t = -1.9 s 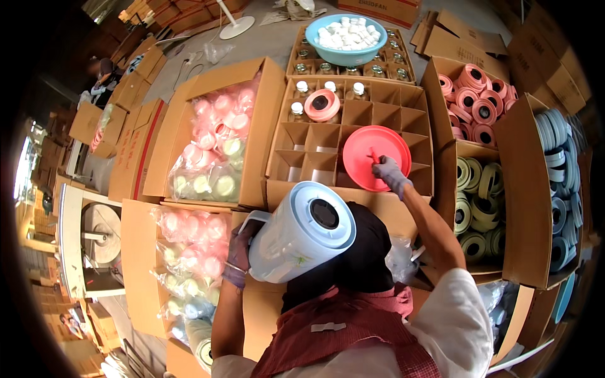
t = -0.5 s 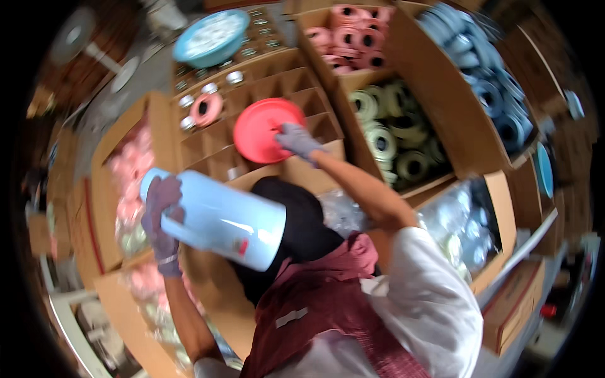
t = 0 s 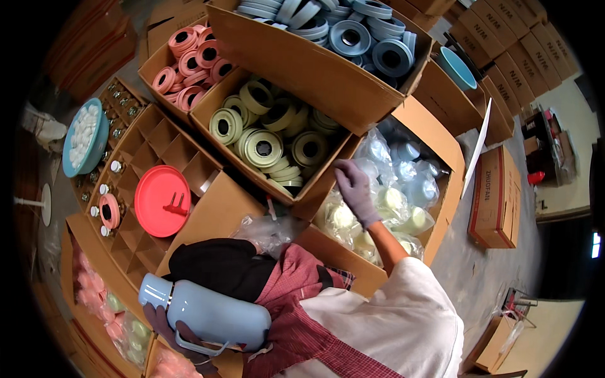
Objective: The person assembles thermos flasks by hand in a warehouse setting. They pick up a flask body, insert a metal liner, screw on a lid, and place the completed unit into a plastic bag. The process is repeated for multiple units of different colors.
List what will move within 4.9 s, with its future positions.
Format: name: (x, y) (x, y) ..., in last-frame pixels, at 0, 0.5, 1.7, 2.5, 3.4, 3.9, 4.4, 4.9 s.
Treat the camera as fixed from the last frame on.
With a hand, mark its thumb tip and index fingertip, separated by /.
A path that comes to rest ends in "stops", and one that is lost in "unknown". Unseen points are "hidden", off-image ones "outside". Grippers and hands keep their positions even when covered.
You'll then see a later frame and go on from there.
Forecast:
light blue thermos flask: (210, 315) (215, 315) (219, 312) (232, 325) stops
cardboard box of blue and green flasks: (388, 194) (380, 189) (408, 198) (391, 231) (373, 222) (405, 240) (392, 236) (415, 251)
left hand: (182, 328)/(161, 311) (189, 320)/(169, 304) (191, 326)/(173, 307) (379, 264)/(377, 255) (315, 234)/(321, 206) (382, 258)/(389, 235) (365, 245)/(356, 220) (354, 245)/(349, 235)
right hand: (330, 173)/(329, 166) (294, 227)/(291, 215) (376, 163)/(386, 167) (353, 282)/(350, 270) (386, 164)/(391, 158) (426, 191)/(428, 186) (422, 190)/(429, 181) (370, 291)/(374, 282)

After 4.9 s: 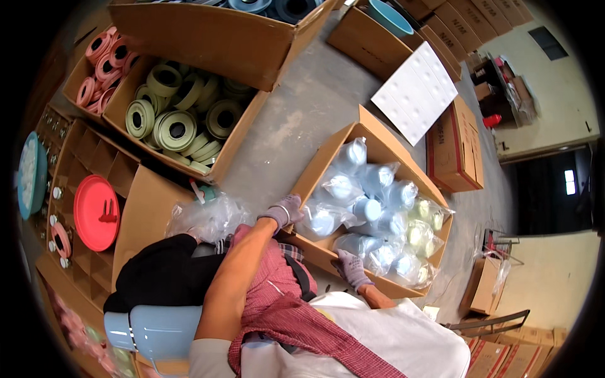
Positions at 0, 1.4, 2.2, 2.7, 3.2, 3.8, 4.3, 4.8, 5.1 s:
light blue thermos flask: (159, 332) (159, 332) (159, 332) (159, 332) (159, 332) (159, 332) (159, 332) (159, 332) (178, 330)
cardboard box of blue and green flasks: (371, 208) (320, 192) stops
clear plastic bag: (378, 179) (337, 146) (329, 147) (339, 145) (80, 188) (54, 256) (87, 264) (130, 318) (160, 328)
left hand: (300, 213)/(293, 203) (193, 225)/(186, 213) (153, 240)/(150, 229) (154, 233)/(150, 222) (78, 186)/(88, 157) (81, 257)/(73, 240) (85, 292)/(78, 276) (141, 337)/(134, 323) (197, 367)/(180, 353)
right hand: (331, 261)/(334, 250) (339, 154)/(345, 150) (329, 151)/(331, 130) (341, 120)/(340, 117) (32, 148)/(30, 151) (79, 244)/(75, 235) (98, 228)/(82, 233) (137, 271)/(133, 268) (212, 303)/(210, 300)

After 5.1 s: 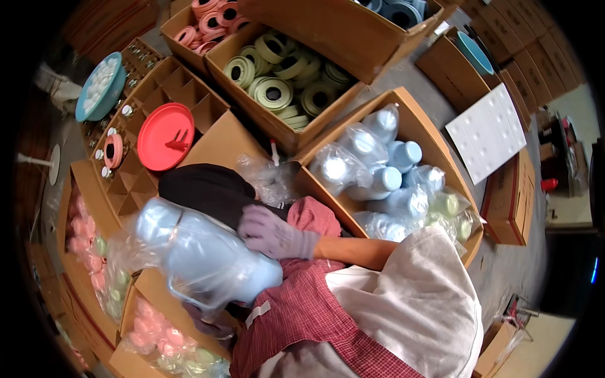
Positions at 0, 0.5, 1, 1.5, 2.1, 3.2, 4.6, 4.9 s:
light blue thermos flask: (208, 255) (246, 226) (359, 179) (363, 206) stops
light blue thermos body: (373, 184) (373, 184) (373, 184) (373, 184) (373, 184) (170, 167) (198, 223) (198, 223)
clear plastic bag: (184, 253) (234, 216) (357, 175) (365, 203) stops
light blue cup lid: (389, 179) (389, 179) (389, 179) (389, 179) (424, 145) hidden (154, 153) (154, 153)
silver flask liner: hidden hidden hidden hidden hidden hidden (126, 109) (93, 165)
left hand: (203, 302)/(192, 282) (345, 296)/(355, 279) (337, 202)/(325, 166) (350, 219)/(368, 200) (368, 171)/(367, 140) (91, 184)/(112, 177) (122, 182)/(107, 182) (69, 185)/(53, 165)
right hand: (254, 247)/(254, 243) (287, 224)/(278, 193) (392, 188)/(388, 174) (391, 189)/(393, 175) (408, 153)/(416, 124) (246, 211)/(235, 163) (153, 71)/(153, 75) (155, 141)/(156, 153)

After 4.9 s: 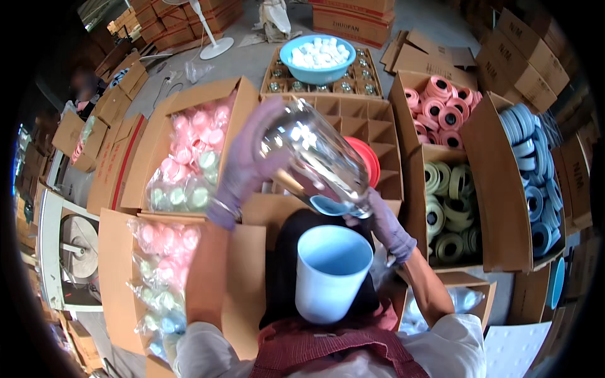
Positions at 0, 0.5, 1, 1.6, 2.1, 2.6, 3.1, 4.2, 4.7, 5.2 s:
light blue thermos body: (331, 274) (291, 301) (304, 281) (315, 221) (329, 230) (335, 285) hidden (327, 300) stops
silver flask liner: (312, 156) (315, 214) (318, 272) (350, 207) hidden hidden hidden (331, 271) stops
blue base cap with black center: hidden hidden hidden hidden hidden hidden (522, 160) (352, 177) (336, 198) (334, 195)
left hand: (294, 158)/(280, 105) (241, 274)/(242, 258) (301, 274)/(294, 234) (307, 221)/(305, 200) (294, 208)/(301, 180) (330, 262)/(329, 255) (340, 267)/(340, 259) (344, 200)/(335, 168) (305, 212)/(334, 189) (312, 187)/(339, 176)
right hand: (365, 195)/(352, 198) (338, 339)/(344, 299) (328, 321)/(310, 261) (329, 238)/(336, 173) (354, 278)/(388, 230) (462, 214)/(465, 204) (517, 144)/(532, 154) (369, 211)/(378, 170) (356, 212)/(322, 204) (352, 218)/(352, 188)

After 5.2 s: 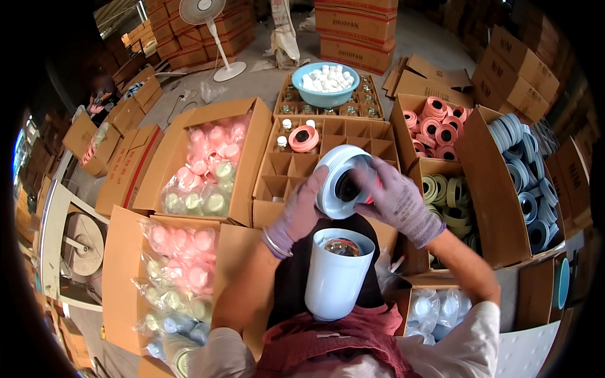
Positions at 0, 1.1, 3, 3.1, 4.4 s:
light blue thermos body: (337, 274) (337, 267) (372, 277) (371, 276) (358, 286)
blue base cap with black center: (344, 182) (345, 235) (408, 278) (407, 277) (402, 289)
left hand: (327, 172)/(348, 169) (325, 257)/(343, 232) (338, 267)/(346, 257) (334, 266)/(340, 258) (338, 284)/(350, 273)
right hand: (359, 203)/(359, 177) (365, 222)/(351, 217) (409, 250)/(398, 243) (411, 247)/(396, 242) (400, 264)/(390, 258)

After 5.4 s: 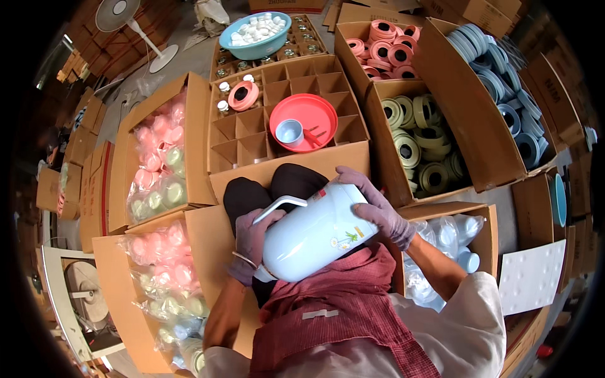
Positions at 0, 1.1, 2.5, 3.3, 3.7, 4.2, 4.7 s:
light blue thermos body: (312, 233) (250, 119) (249, 228) (258, 244) (240, 212) (291, 229) (294, 247)
red pronged wrench: (314, 137) hidden (310, 141) (308, 215) (327, 206) (320, 129) (255, 153)
light blue cup lid: (289, 132) (308, 150) hidden hidden (164, 200) (290, 176) (294, 179)
blue base cap with black center: (359, 208) (205, 101) (277, 207) (295, 227) (296, 221) (288, 285) (283, 299)
left hand: (276, 218)/(278, 218) (250, 154)/(269, 137) (207, 231)/(210, 221) (244, 214)/(249, 212) (190, 184)/(191, 180) (244, 208)/(237, 190) (205, 196)/(202, 197)
right hand: (357, 213)/(338, 176) (300, 154)/(303, 134) (310, 139)/(314, 134) (312, 232)/(297, 229) (318, 205)/(318, 204) (323, 134)/(323, 126) (294, 162)/(285, 159)

